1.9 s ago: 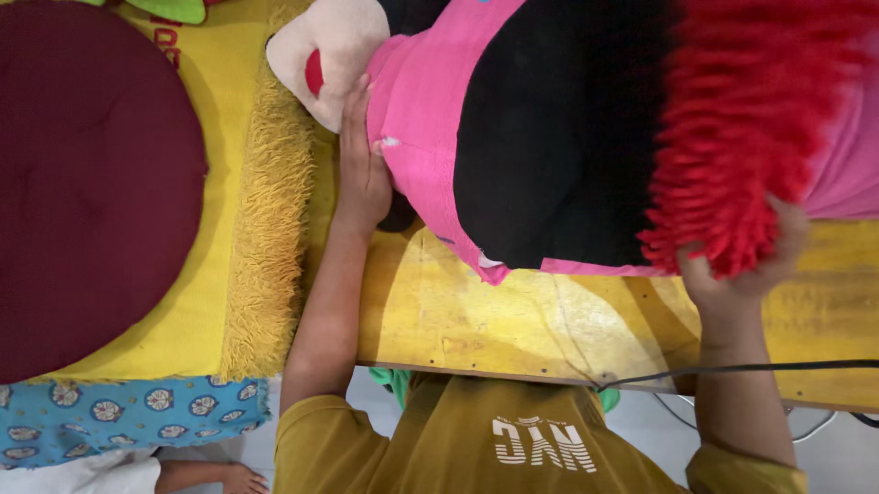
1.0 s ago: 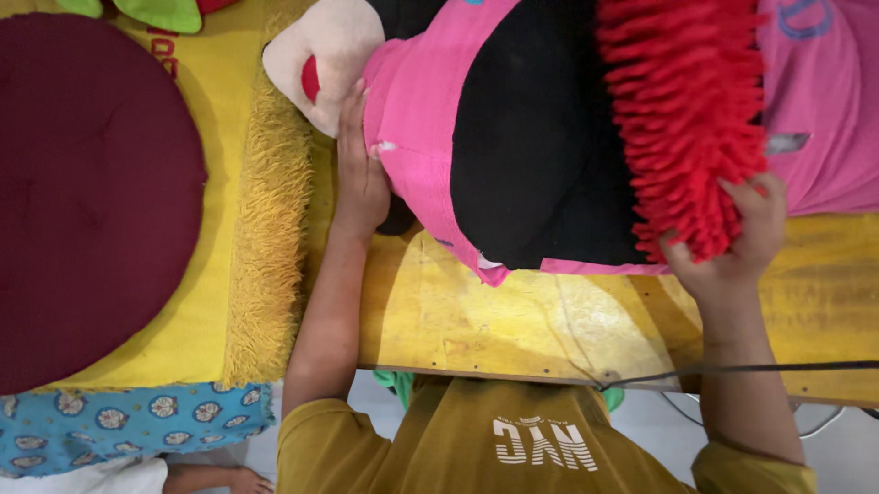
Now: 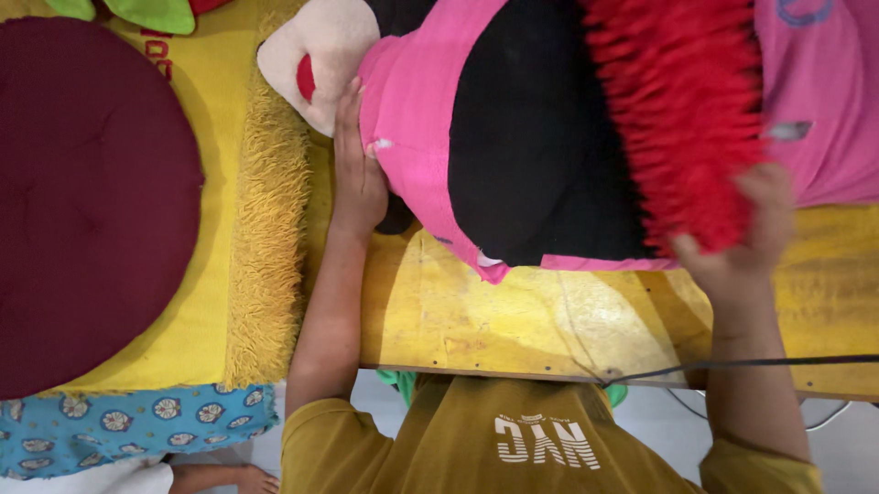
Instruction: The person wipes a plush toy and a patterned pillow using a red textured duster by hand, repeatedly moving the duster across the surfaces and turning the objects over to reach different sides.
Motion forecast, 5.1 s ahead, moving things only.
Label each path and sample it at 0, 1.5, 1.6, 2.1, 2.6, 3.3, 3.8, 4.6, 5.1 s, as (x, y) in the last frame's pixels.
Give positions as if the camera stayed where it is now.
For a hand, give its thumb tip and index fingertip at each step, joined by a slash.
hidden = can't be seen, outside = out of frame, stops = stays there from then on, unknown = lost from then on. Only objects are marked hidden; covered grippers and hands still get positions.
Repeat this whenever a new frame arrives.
red chenille duster: (680, 110) (566, 103) (618, 107) (712, 104) (772, 108) (696, 96) (742, 96) hidden hidden
pink and black plush toy pillow: (577, 126) (597, 125) (582, 123) (588, 124) (587, 127) (585, 124) (586, 125) (587, 140) (588, 130)
right hand: (678, 223)/(732, 178) (592, 221)/(610, 150) (636, 203)/(673, 128) (687, 208)/(749, 153) (707, 195)/(744, 147) (687, 192)/(734, 142) (694, 185)/(776, 128) unknown

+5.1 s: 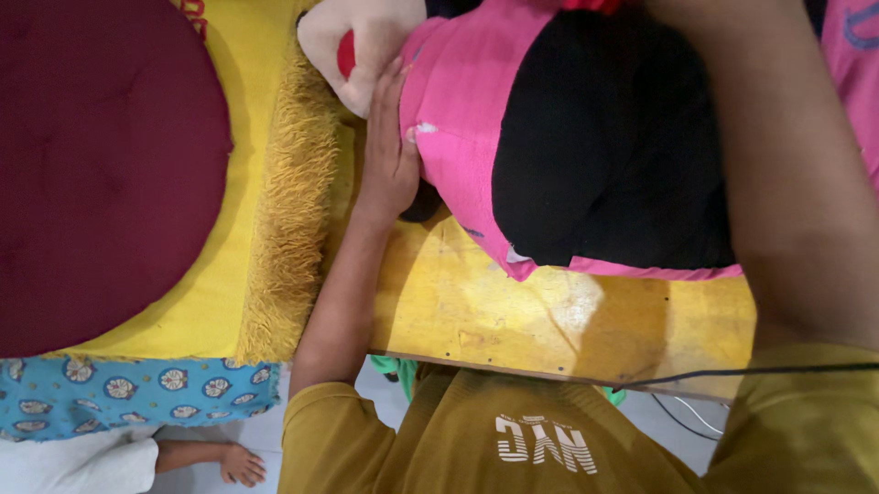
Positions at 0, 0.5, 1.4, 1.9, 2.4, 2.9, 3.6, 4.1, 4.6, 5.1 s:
red chenille duster: hidden hidden (646, 23) (602, 1) outside (487, 3) (511, 1) (440, 69) (701, 52) (697, 111)
pink and black plush toy pillow: (618, 137) (621, 140) (617, 139) (630, 131) (625, 135) (624, 144) (631, 151) (630, 170) (628, 148) (623, 136)
left hand: (413, 126)/(402, 69) (416, 127)/(403, 70) (420, 135)/(407, 77) (426, 138)/(412, 79) (427, 137)/(415, 80) (429, 139)/(417, 82) (425, 140)/(412, 83) (425, 146)/(428, 110) (427, 139)/(414, 82) (425, 138)/(413, 77)

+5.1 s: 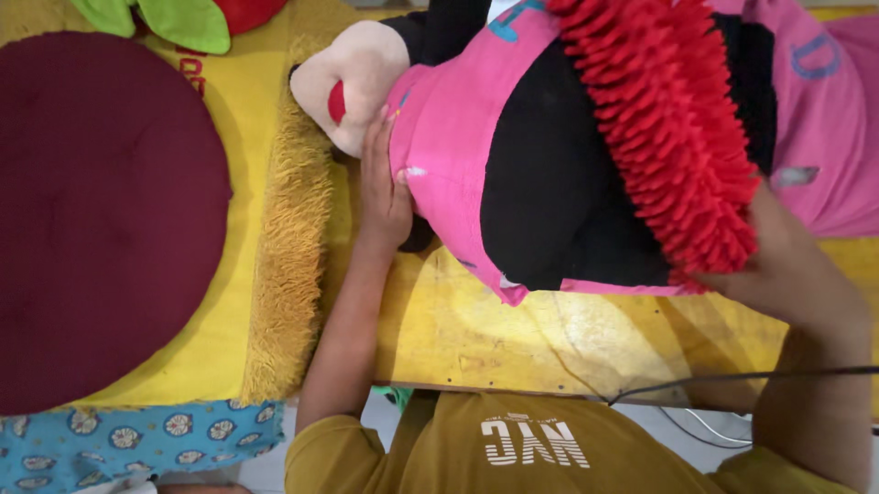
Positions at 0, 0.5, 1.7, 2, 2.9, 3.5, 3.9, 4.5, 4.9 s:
red chenille duster: (659, 130) (791, 130) (822, 123) (698, 126) (624, 126) (566, 101) (559, 107) (525, 121) (492, 136)
pink and black plush toy pillow: (591, 158) (606, 148) (614, 148) (612, 147) (628, 139) (628, 139) (628, 139) (628, 139) (609, 151)
small blue digital timer: (755, 263) (755, 263) (755, 263) (755, 263) (755, 263) (723, 243) (576, 281) (517, 266) (517, 266)
left hand: (405, 170)/(392, 114) (403, 169)/(389, 116) (464, 203)/(408, 113) (533, 250)/(549, 177) (615, 223)/(575, 131) (514, 187)/(534, 96) (518, 174)/(533, 78) (503, 171)/(504, 82) (454, 213)/(446, 109)
right hand: (691, 274)/(722, 178) (751, 228)/(798, 179) (731, 197)/(828, 135) (658, 210)/(723, 139) (601, 221)/(646, 161) (682, 266)/(737, 218) (554, 302)/(573, 248) (581, 231)/(606, 205) (595, 224)/(645, 159)

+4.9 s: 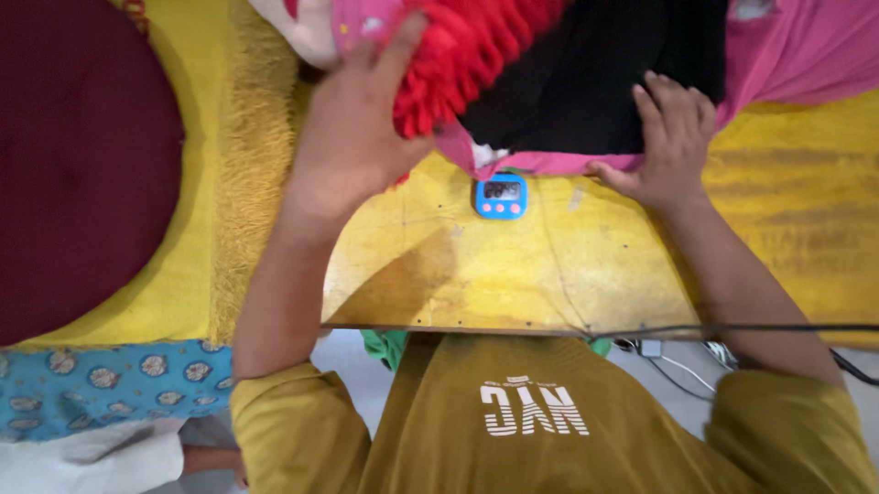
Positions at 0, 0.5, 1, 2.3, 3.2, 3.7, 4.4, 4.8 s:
red chenille duster: (470, 48) (307, 74) (276, 89) (289, 87) (175, 63) (589, 56) (821, 66) (762, 44)
pink and black plush toy pillow: (597, 69) (589, 77) (582, 79) (596, 51) (588, 50) (671, 45) (599, 44) (579, 43)
left hand: (435, 140)/(418, 14) (343, 115)/(273, 42) (327, 136)/(278, 118) (328, 181)/(288, 156) (296, 138)/(258, 127) (586, 184)/(544, 98) (450, 21)/outside outside
right hand: (587, 165)/(640, 89) (588, 163)/(638, 90) (588, 159)/(640, 90) (594, 163)/(647, 92) (594, 168)/(645, 95) (615, 207)/(631, 85) (771, 135)/outside (699, 127)/(758, 58)

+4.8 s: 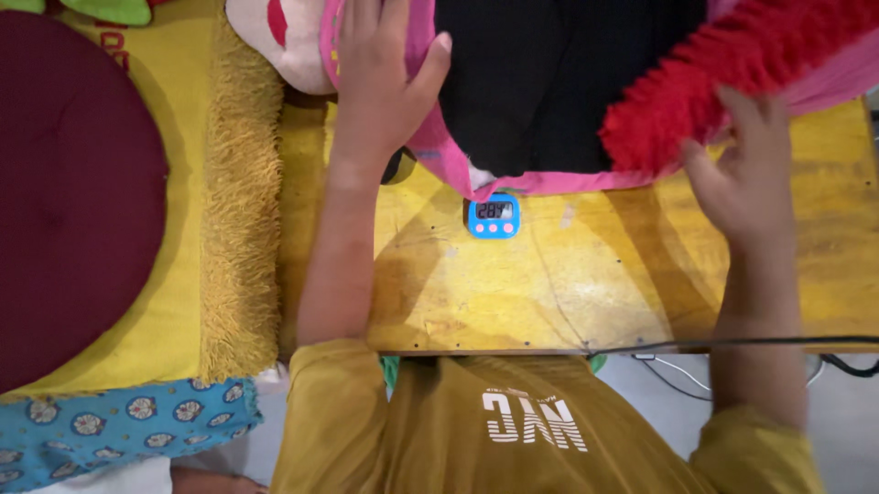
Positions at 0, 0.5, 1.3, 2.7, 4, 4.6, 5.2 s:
red chenille duster: (735, 71) (774, 74) (842, 148) (789, 70) (823, 114) (681, 84) (775, 72)
right hand: (681, 148)/(732, 84) (743, 123)/(824, 35) (806, 183)/(846, 124) (789, 142)/(833, 104) (788, 166)/(870, 139) (696, 179)/(727, 120) (728, 137)/(801, 91)

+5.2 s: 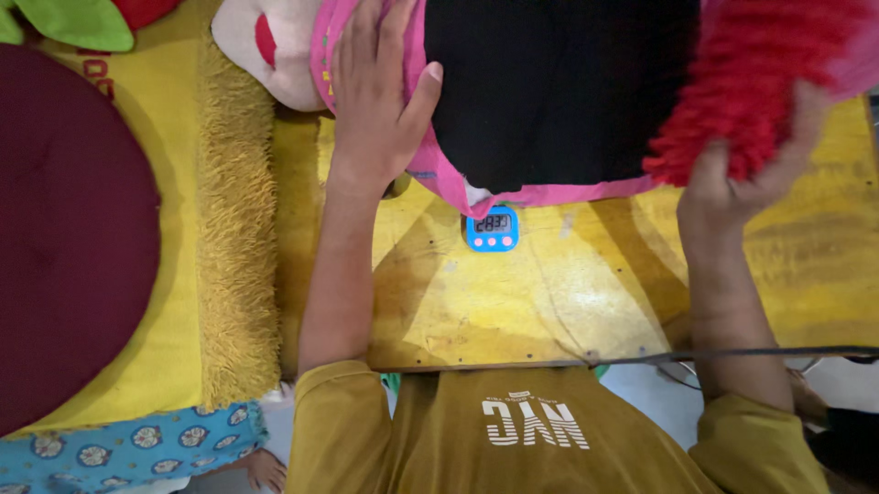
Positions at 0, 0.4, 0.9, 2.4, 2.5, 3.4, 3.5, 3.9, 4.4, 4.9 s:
red chenille duster: (753, 75) (743, 78) (666, 86) (693, 84) (693, 80) (671, 83) (605, 89) (611, 88) (642, 90) (673, 86)
pink and black plush toy pillow: (563, 85) (564, 86) (555, 85) (557, 86) (557, 86) (547, 90) (537, 93) (539, 88) (545, 87) (548, 87)
left hand: (435, 71)/outside (435, 71)/outside (436, 70)/outside (436, 68)/(402, 1) (436, 69)/(402, 2) (435, 72)/(388, 4) (437, 68)/(391, 5) (438, 68)/(396, 5) stops
right hand: (712, 139)/(779, 93) (706, 149)/(763, 110) (638, 170)/(659, 121) (655, 170)/(729, 122) (636, 176)/(684, 128) (623, 183)/(668, 127) (605, 201)/(631, 138) (620, 192)/(649, 131) (634, 173)/(692, 130) (633, 174)/(705, 128)

